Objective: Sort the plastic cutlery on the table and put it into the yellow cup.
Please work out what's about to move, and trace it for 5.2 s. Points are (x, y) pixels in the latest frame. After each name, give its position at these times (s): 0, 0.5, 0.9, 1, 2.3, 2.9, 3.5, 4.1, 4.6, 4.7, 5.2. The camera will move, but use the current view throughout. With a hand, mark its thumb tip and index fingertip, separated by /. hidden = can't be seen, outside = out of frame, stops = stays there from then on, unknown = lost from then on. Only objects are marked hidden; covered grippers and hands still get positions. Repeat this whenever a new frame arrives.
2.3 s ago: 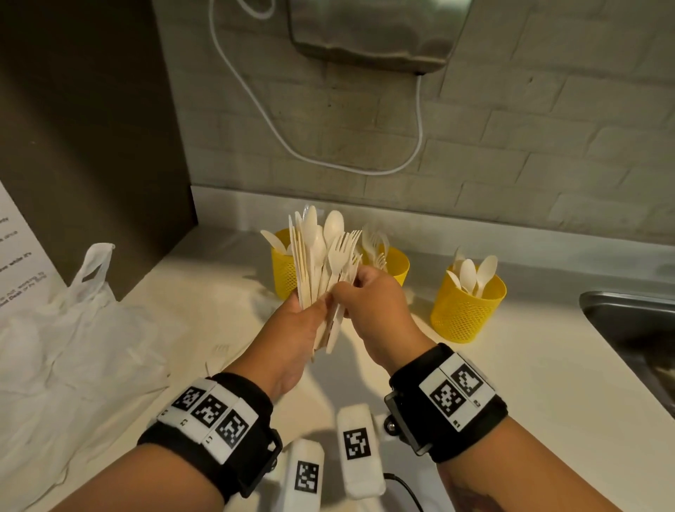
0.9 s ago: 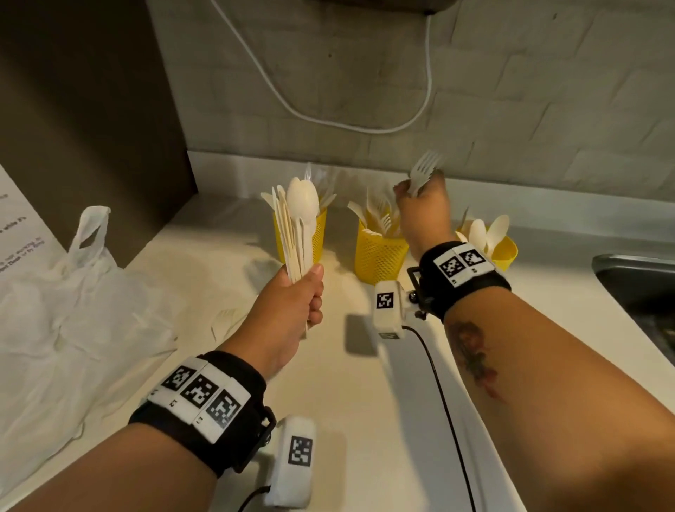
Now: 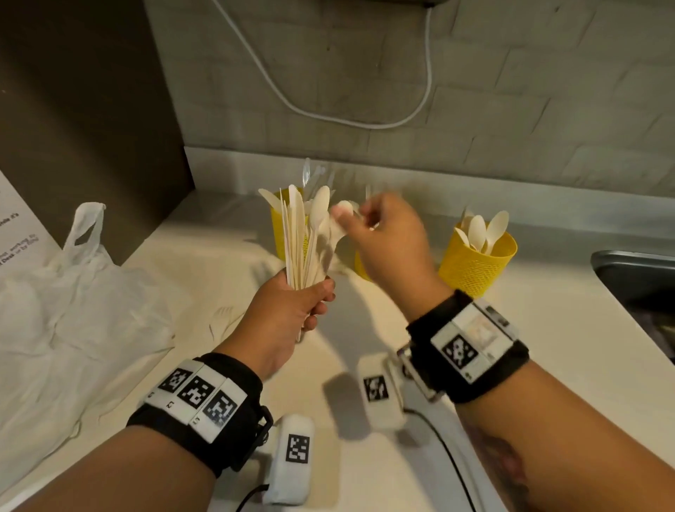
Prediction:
bunch of white plastic cutlery: (301, 243) (296, 246) (306, 241) (303, 242) (306, 243) (301, 241) (305, 235) (293, 229) (300, 237) (286, 232) (296, 241)
small bunch of white plastic spoons: (329, 232) (339, 255) (357, 259) (365, 254) (519, 180) (486, 231) hidden hidden hidden hidden hidden
white plastic fork: hidden hidden hidden hidden (326, 239) (334, 246) (352, 240) (402, 212) hidden hidden hidden
white plastic spoon: hidden hidden hidden hidden hidden (314, 224) (320, 220) (314, 216) (336, 221) (370, 206) (499, 229)
left hand: (328, 277)/(324, 268) (322, 268)/(340, 270) (331, 270)/(344, 275) (328, 271)/(338, 276) (321, 265)/(328, 280) (324, 265)/(332, 278) (332, 265)/(339, 267) (320, 263)/(329, 268) (326, 261)/(342, 264) (314, 260)/(329, 268) (302, 254)/(320, 266)
right hand: (337, 205)/(358, 218) (327, 267)/(323, 266) (344, 271)/(338, 261) (347, 271)/(343, 258) (485, 189)/(493, 187) (487, 236)/(513, 224) (340, 250)/(341, 264) (409, 217)/(409, 222) (327, 242)/(328, 255) (361, 207)/(355, 217) (492, 241)/(500, 243)

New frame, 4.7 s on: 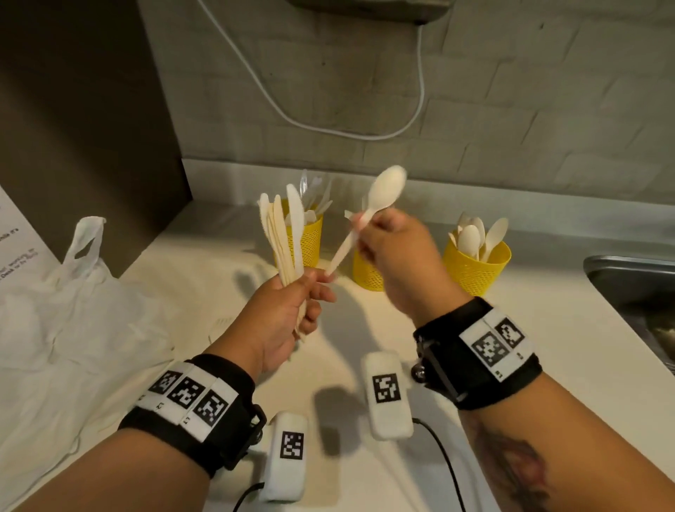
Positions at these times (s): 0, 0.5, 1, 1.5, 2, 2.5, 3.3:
bunch of white plastic cutlery: (285, 243) (294, 252) (342, 244) (327, 239) (339, 229) hidden hidden
white plastic spoon: (367, 216) (493, 237) hidden hidden hidden hidden hidden
left hand: (312, 270)/(328, 278) (300, 264)/(318, 276) (340, 299)/(349, 274) (338, 311)/(332, 289) (337, 286)/(329, 275) unknown
right hand: (358, 218)/(352, 228) (487, 249)/(494, 250) (314, 255)/(317, 265) (322, 237)/(312, 220) (325, 240)/(322, 236) unknown

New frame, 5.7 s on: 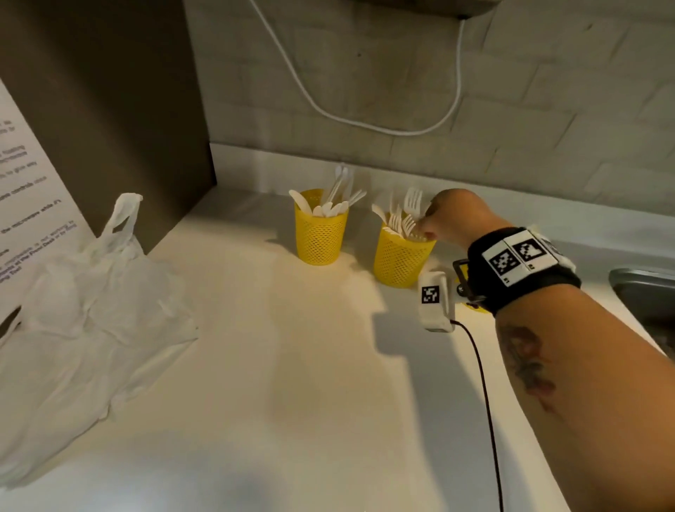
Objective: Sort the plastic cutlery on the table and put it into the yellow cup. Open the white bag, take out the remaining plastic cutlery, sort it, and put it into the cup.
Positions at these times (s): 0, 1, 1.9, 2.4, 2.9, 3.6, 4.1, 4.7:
white plastic bag: (84, 343) hidden hidden (333, 363) (329, 348) (344, 358) (341, 361) (336, 360)

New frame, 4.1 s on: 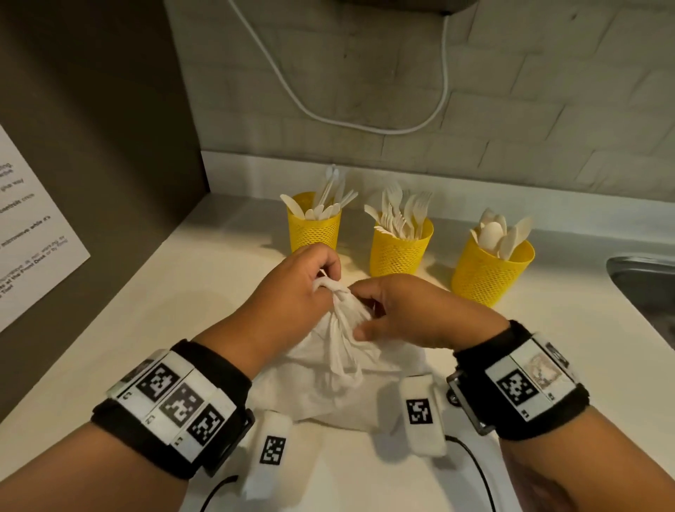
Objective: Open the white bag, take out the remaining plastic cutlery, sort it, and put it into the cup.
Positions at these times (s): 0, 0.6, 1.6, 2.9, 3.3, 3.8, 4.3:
white plastic bag: (337, 364) (332, 364) (342, 347) (321, 366) (317, 381) (333, 362) (327, 369)
left hand: (324, 289)/(335, 280) (293, 272)/(309, 251) (300, 333)/(297, 317) (227, 351)/(231, 291) (308, 321)/(335, 325) (290, 339)/(304, 245) (232, 387)/(286, 315)
right hand: (352, 335)/(346, 318) (374, 276)/(361, 253) (365, 314)/(368, 334) (406, 279)/(401, 278) (350, 377)/(333, 322) (392, 408)/(426, 424) (412, 411)/(410, 302)

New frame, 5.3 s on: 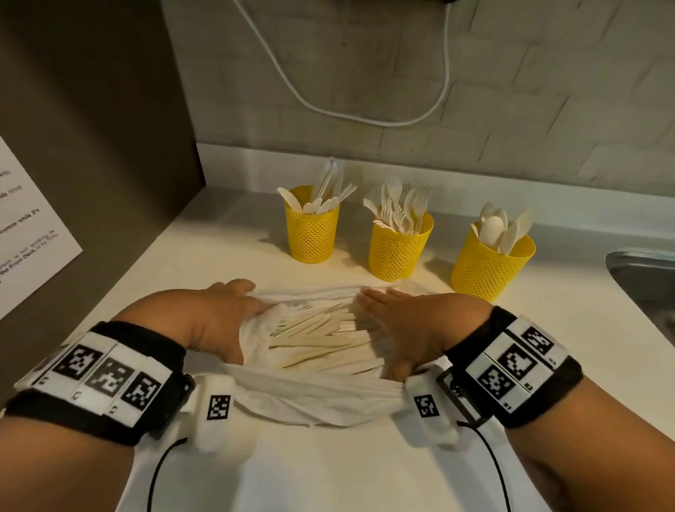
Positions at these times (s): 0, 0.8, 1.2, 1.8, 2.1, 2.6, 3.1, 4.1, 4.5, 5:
white plastic bag: (322, 359) (305, 383) (314, 369) (312, 373) (310, 372) (317, 364) (339, 361) stops
large bunch of plastic spoons and knives: (322, 340) (289, 351) (297, 334) (299, 341) (294, 340) (344, 308) (374, 154) (360, 205) (372, 210) (369, 199)
left hand: (242, 370)/(275, 303) (262, 400)/(287, 280) (240, 389)/(267, 284) (256, 393)/(280, 295) (256, 398)/(282, 297) (258, 377)/(282, 323) (297, 180)/(334, 222) (343, 201)/(358, 199) (330, 218)/(355, 215) (311, 229)/(365, 240)
right hand: (385, 383)/(357, 291) (301, 370)/(291, 330) (327, 334)/(310, 311) (321, 367)/(313, 330) (319, 360)/(313, 336) (357, 325)/(346, 308) (348, 202)/(346, 195) (335, 244)/(334, 240) (339, 237)/(330, 224) (318, 254)/(326, 246)

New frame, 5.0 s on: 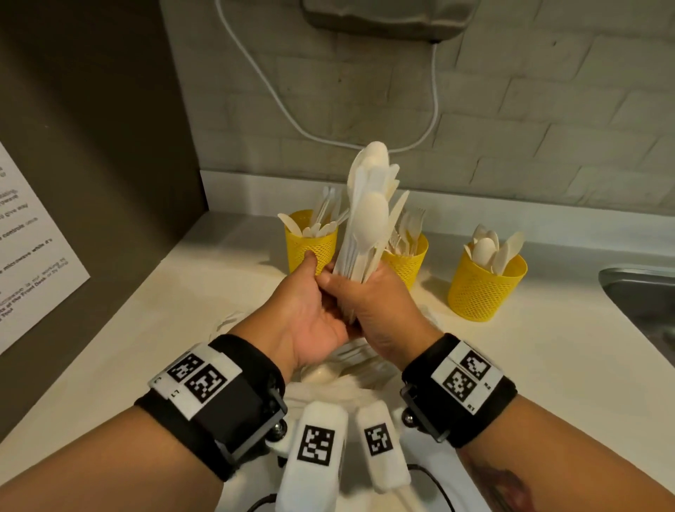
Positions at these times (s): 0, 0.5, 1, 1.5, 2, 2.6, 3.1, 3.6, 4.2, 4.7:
large bunch of plastic spoons and knives: (365, 227) (338, 244) (320, 222) (365, 239) (351, 262) (331, 262) (335, 284) (327, 264) (333, 246) (320, 245)
cream plastic spoon: hidden hidden hidden hidden hidden (362, 259) (351, 276) (357, 259) (359, 251) (370, 256)
left hand: (311, 253)/(362, 263) (369, 258)/(357, 242) (361, 255)/(337, 226) (362, 321)/(353, 284) (382, 296)/(385, 265) (358, 284)/(361, 263) (360, 301)/(363, 290) (354, 283)/(357, 265) (359, 288)/(344, 253) (338, 253)/(333, 242)
right hand: (317, 278)/(325, 270) (313, 308)/(307, 295) (349, 301)/(320, 264) (338, 240)/(338, 222) (335, 255)/(319, 256) (364, 250)/(347, 254) (349, 275)/(334, 265) (359, 254)/(350, 264) (335, 251)/(329, 253) (352, 250)/(340, 243)

